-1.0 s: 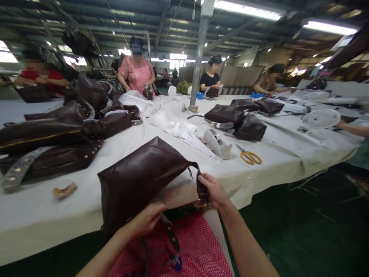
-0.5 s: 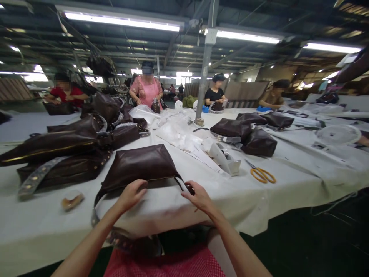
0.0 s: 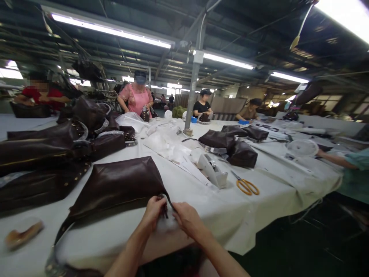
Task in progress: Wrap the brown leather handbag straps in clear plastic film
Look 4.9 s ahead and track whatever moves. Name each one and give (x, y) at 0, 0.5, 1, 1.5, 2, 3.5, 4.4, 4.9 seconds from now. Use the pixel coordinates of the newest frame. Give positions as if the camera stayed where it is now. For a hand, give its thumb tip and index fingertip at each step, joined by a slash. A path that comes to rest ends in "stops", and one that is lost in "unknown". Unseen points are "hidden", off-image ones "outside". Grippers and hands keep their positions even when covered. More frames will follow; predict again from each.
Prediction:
small piece of clear plastic film: hidden hidden (179, 201) (163, 225) (161, 226) (154, 222) (150, 224) (150, 229)
left hand: (169, 199)/(165, 200) (163, 196)/(165, 202) (160, 207)/(158, 207) (161, 212)/(162, 214) (161, 216)/(158, 225) (27, 246)/(31, 246) (130, 214)/(127, 224) (151, 221)/(149, 226)
right hand: (175, 213)/(172, 210) (195, 201)/(191, 195) (179, 199)/(183, 203) (163, 212)/(168, 220) (161, 202)/(163, 206) (152, 216)/(156, 218) (153, 214)/(155, 220) (157, 213)/(157, 220)

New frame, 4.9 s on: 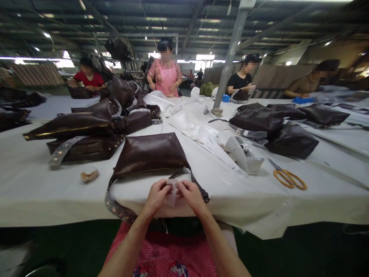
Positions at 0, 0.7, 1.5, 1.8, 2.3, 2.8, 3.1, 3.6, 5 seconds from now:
small piece of clear plastic film: (172, 192) (161, 206) (173, 203) (171, 206) (170, 208) (171, 209) (172, 210) (172, 207) (182, 187)
left hand: (173, 186)/(170, 189) (166, 195)/(163, 200) (176, 198)/(172, 202) (178, 200)/(173, 203) (177, 199)/(173, 202) (178, 198)/(173, 203) (178, 196)/(175, 202) (177, 195)/(174, 201) (184, 177)/(182, 183)
right hand: (178, 181)/(178, 187) (177, 170)/(179, 175) (180, 179)/(183, 186) (180, 182)/(182, 184) (180, 183)/(183, 186) (180, 183)/(184, 186) (180, 185)/(184, 187) (180, 185)/(184, 188) (191, 179)/(185, 170)

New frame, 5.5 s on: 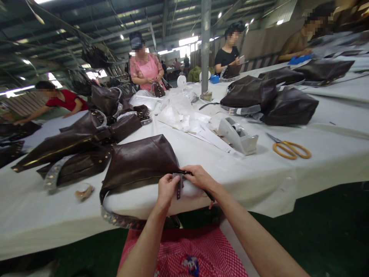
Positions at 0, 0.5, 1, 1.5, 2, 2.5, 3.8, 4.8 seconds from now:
brown leather handbag with studded strap: (140, 162) (139, 166) (138, 168) (139, 167) (138, 167) (137, 167) (137, 172) (136, 172)
small piece of clear plastic film: (179, 185) (176, 189) (178, 193) (178, 191) (177, 191) (174, 189) (160, 217) (173, 204)
left hand: (179, 175)/(178, 178) (174, 183)/(175, 189) (172, 185)/(174, 190) (172, 186)/(175, 191) (172, 184)/(175, 189) (170, 183)/(173, 188) (167, 206)/(164, 207) (169, 201)/(171, 203)
right hand: (186, 175)/(175, 172) (187, 184)/(177, 183) (180, 196)/(178, 197) (180, 190)/(178, 186) (180, 187)/(179, 188) (177, 182)/(177, 180) (169, 200)/(169, 203) (174, 192)/(170, 197)

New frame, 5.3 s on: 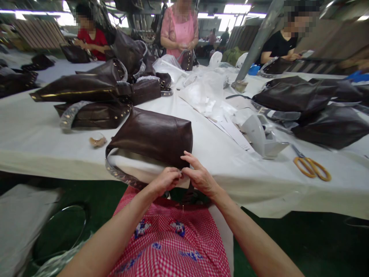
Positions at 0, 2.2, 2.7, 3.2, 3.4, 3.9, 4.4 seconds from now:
right hand: (189, 171)/(183, 176) (296, 137)/(290, 139) (280, 122)/(285, 122) (283, 150)/(284, 153) (255, 159)/(258, 162) (182, 172)/(180, 176) (182, 171)/(183, 176)

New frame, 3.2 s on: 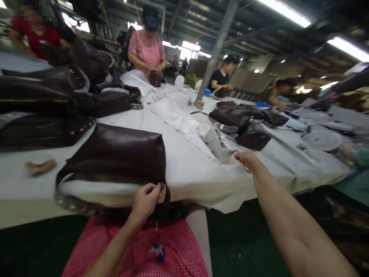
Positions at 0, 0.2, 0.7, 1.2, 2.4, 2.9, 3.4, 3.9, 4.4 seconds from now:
small piece of clear plastic film: (157, 192) (155, 196) (156, 196) (155, 196) (157, 197) (154, 200) (154, 201) (149, 212) (155, 199)
left hand: (160, 189)/(158, 197) (157, 192)/(156, 201) (152, 198)/(153, 204) (151, 198)/(153, 197) (154, 196)/(154, 197) (154, 198)/(154, 199) (153, 198)/(148, 196) (154, 199)/(148, 199) (151, 201)/(151, 197)
right hand: (230, 159)/(232, 161) (215, 168)/(217, 171) (156, 192)/(154, 197) (156, 191)/(158, 195) (160, 196)/(157, 201) (154, 197)/(158, 200) (160, 190)/(162, 200) (157, 195)/(151, 199) (159, 192)/(152, 200)

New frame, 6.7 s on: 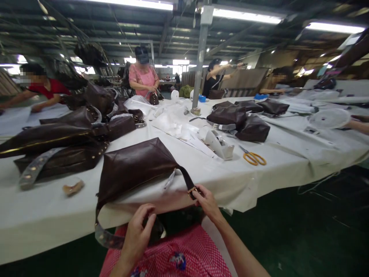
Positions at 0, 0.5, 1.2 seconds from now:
left hand: (154, 213)/(156, 209) (188, 202)/(187, 198) (183, 210)/(184, 207)
right hand: (192, 192)/(190, 189) (189, 208)/(180, 189) (184, 192)/(181, 192)

